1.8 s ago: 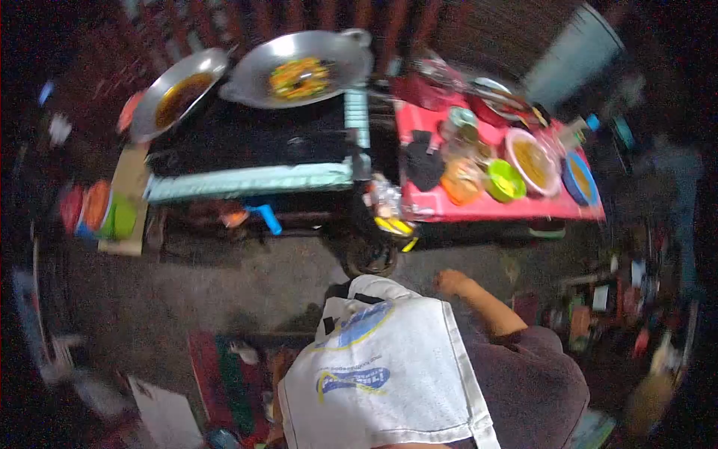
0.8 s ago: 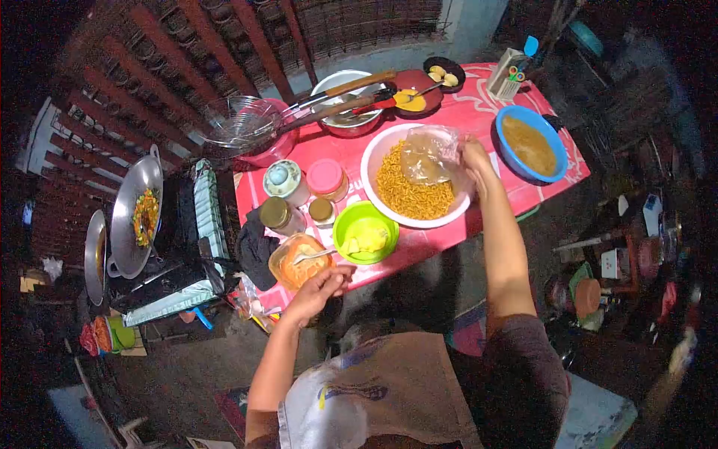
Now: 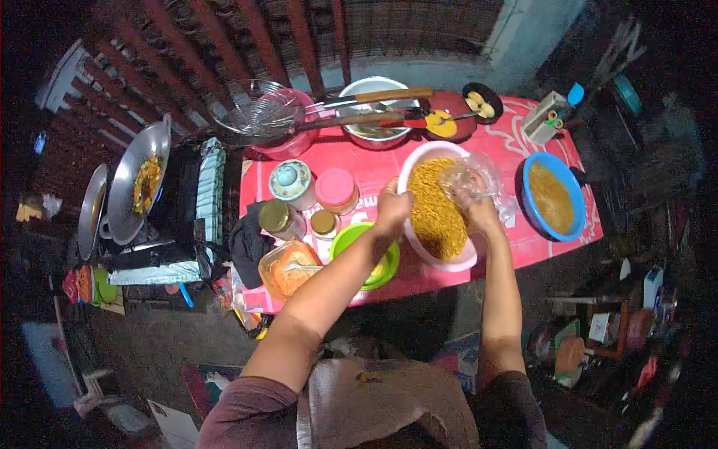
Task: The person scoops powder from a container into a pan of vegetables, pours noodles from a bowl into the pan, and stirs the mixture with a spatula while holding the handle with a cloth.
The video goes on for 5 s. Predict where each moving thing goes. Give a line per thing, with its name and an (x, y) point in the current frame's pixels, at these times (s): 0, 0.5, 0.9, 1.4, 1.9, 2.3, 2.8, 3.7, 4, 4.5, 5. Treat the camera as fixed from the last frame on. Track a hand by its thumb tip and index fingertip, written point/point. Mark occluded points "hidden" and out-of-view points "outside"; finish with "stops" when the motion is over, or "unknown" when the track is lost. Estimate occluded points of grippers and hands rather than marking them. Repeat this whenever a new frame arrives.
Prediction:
pink plastic bowl: (440, 207) (291, 186) (65, 228) (76, 198) (72, 184) (64, 186) (58, 195) (56, 197) (54, 194) (51, 196) (58, 192)
clear plastic bag: (476, 184) (574, 145) (392, 100) (145, 149) (156, 143) (156, 148) (94, 129) (143, 122) (131, 161) (137, 155) (99, 145)
yellow noodles: (435, 209) (324, 175) (88, 204) (99, 179) (123, 175) (142, 192) stops
left hand: (412, 196)/(414, 181) (236, 197)/(223, 167) (58, 230)/(52, 217) (71, 195)/(68, 184) (77, 188)/(72, 174) (68, 189)/(62, 175) (53, 191)/(56, 190) (60, 200)/(54, 190) (61, 205)/(56, 194) (60, 207)/(51, 196) (52, 203)/(57, 196)
right hand: (460, 190)/(467, 171) (603, 149)/(587, 132) (357, 98)/(373, 75) (105, 171)/(114, 156) (122, 161)/(127, 150) (124, 164)/(127, 156) (77, 170)/(68, 164) (111, 149)/(110, 140) (106, 191)/(100, 185) (112, 185)/(110, 180) (76, 177)/(76, 172)

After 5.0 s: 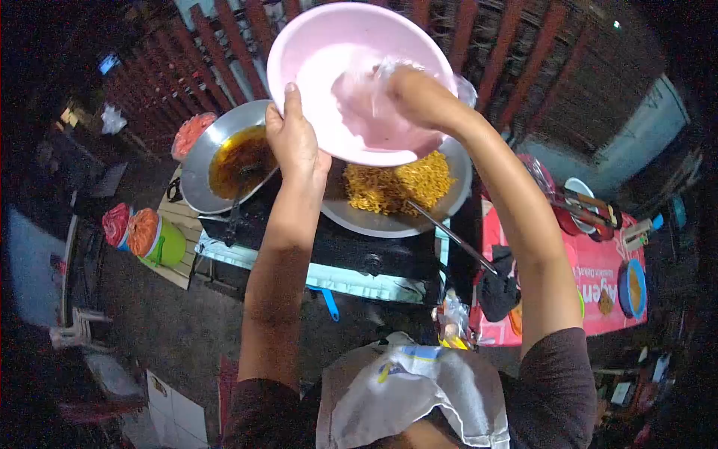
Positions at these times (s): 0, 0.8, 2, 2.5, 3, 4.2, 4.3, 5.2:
pink plastic bowl: (361, 84) (626, 269) (597, 275) stops
clear plastic bag: (398, 83) (597, 278) stops
dark grey cloth: (498, 285) hidden (531, 298) (461, 354) (307, 393) (293, 215) (292, 211) (304, 201)
long metal spatula: (449, 233) (449, 233) (449, 233) (449, 233) (449, 233) (414, 143) (409, 132) (375, 126)
left hand: (291, 85)/(294, 83) (611, 253)/(609, 249) (445, 365)/(440, 358) (400, 367)/(390, 345) (289, 362)/(314, 353) (281, 192)/(297, 190) (283, 189)/(298, 186) (308, 194)/(301, 185)
right hand: (394, 96)/(384, 89) (582, 371)/(585, 366) (511, 329)/(510, 319) (471, 324)/(472, 308) (366, 344)/(364, 341) (478, 139)/(452, 122) (476, 126)/(457, 107) (409, 81)/(406, 112)

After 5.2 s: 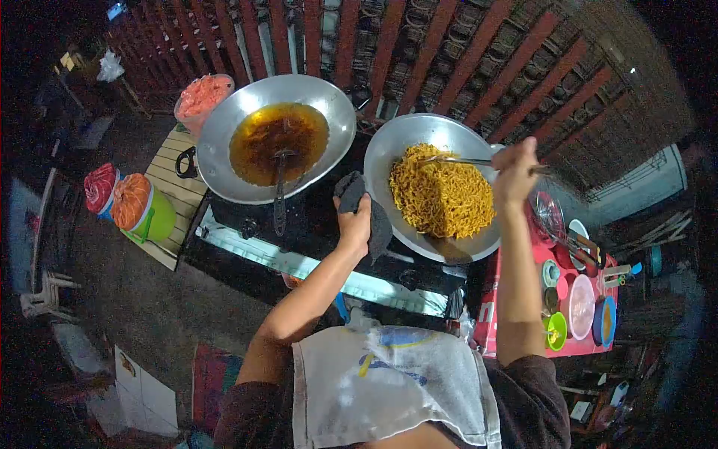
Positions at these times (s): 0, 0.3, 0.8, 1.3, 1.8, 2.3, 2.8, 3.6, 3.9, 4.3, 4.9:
long metal spatula: (477, 162) (500, 169) (507, 189) (492, 187) (487, 211) (478, 176) (469, 173) (450, 169) (466, 159) (478, 184) (493, 201)
left hand: (367, 201)/(355, 187) (366, 198)/(353, 182) (366, 198)/(357, 183) (367, 196)/(354, 181) (369, 196)/(355, 183) (372, 191)/(343, 184) (371, 193)/(340, 186) (367, 196)/(354, 180) stops
right hand: (532, 140)/(516, 164) (573, 160)/(549, 175) (584, 178)/(561, 198) (565, 163)/(545, 189) (553, 196)/(537, 213) (524, 150)/(514, 154) (518, 137)/(514, 132) (485, 143)/(484, 170) (498, 136)/(493, 161) (521, 169)/(514, 193) (539, 195)/(531, 222)

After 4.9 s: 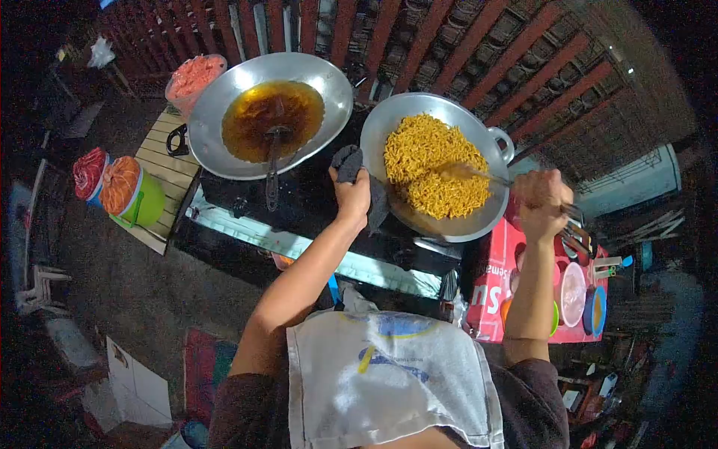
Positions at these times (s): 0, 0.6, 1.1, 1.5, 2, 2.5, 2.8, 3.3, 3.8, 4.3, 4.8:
long metal spatula: (494, 178) (453, 187) (456, 166) (459, 158) (483, 133) (456, 140) (494, 142) (502, 159) (495, 177) (474, 172) (506, 193)
right hand: (540, 173)/(532, 201) (491, 178)/(491, 202) (497, 153)/(496, 178) (493, 150)/(491, 174) (515, 125)/(506, 148) (491, 128)/(484, 151) (525, 144)/(519, 164) (523, 159)/(528, 176) (511, 177)/(515, 191) (490, 163)/(494, 183) (527, 176)/(522, 202)

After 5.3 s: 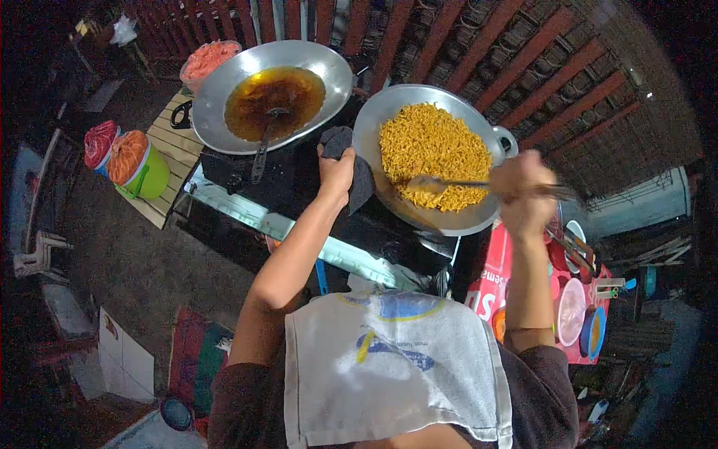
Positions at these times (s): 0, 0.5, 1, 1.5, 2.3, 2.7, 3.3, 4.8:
long metal spatula: (471, 184) (462, 164) (454, 155) (474, 137) (492, 162) (493, 182) (468, 131) (439, 159)
right hand: (519, 157)/(512, 189) (484, 153)/(500, 174) (480, 154)/(490, 172) (497, 134)/(508, 152) (518, 169)/(518, 183) (530, 188)/(531, 202) (513, 146)/(505, 166) (477, 131)/(471, 168)

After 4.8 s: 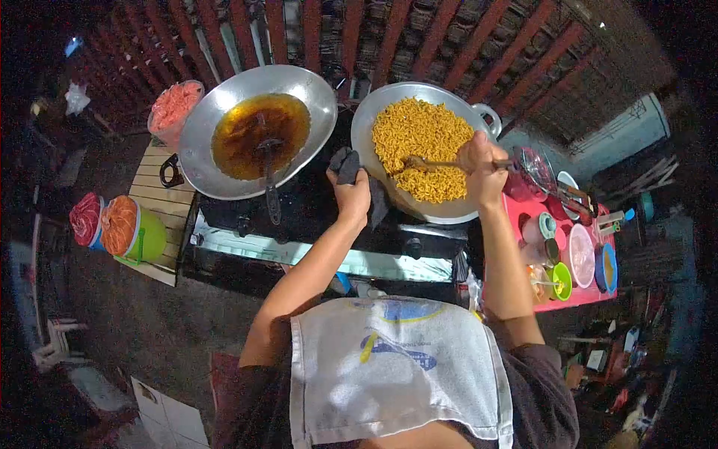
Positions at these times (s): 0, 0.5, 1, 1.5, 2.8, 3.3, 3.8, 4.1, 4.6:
long metal spatula: (451, 164) (469, 169) (474, 155) (481, 129) (476, 138) (507, 153) (498, 149) (511, 133) (512, 117)
right hand: (480, 133)/(479, 165) (488, 131)/(487, 162) (487, 129)/(486, 155) (496, 119)/(500, 145) (507, 153)/(504, 149) (533, 154)/(530, 150) (517, 160)/(516, 154) (540, 145)/(533, 133) (540, 121)/(535, 114)

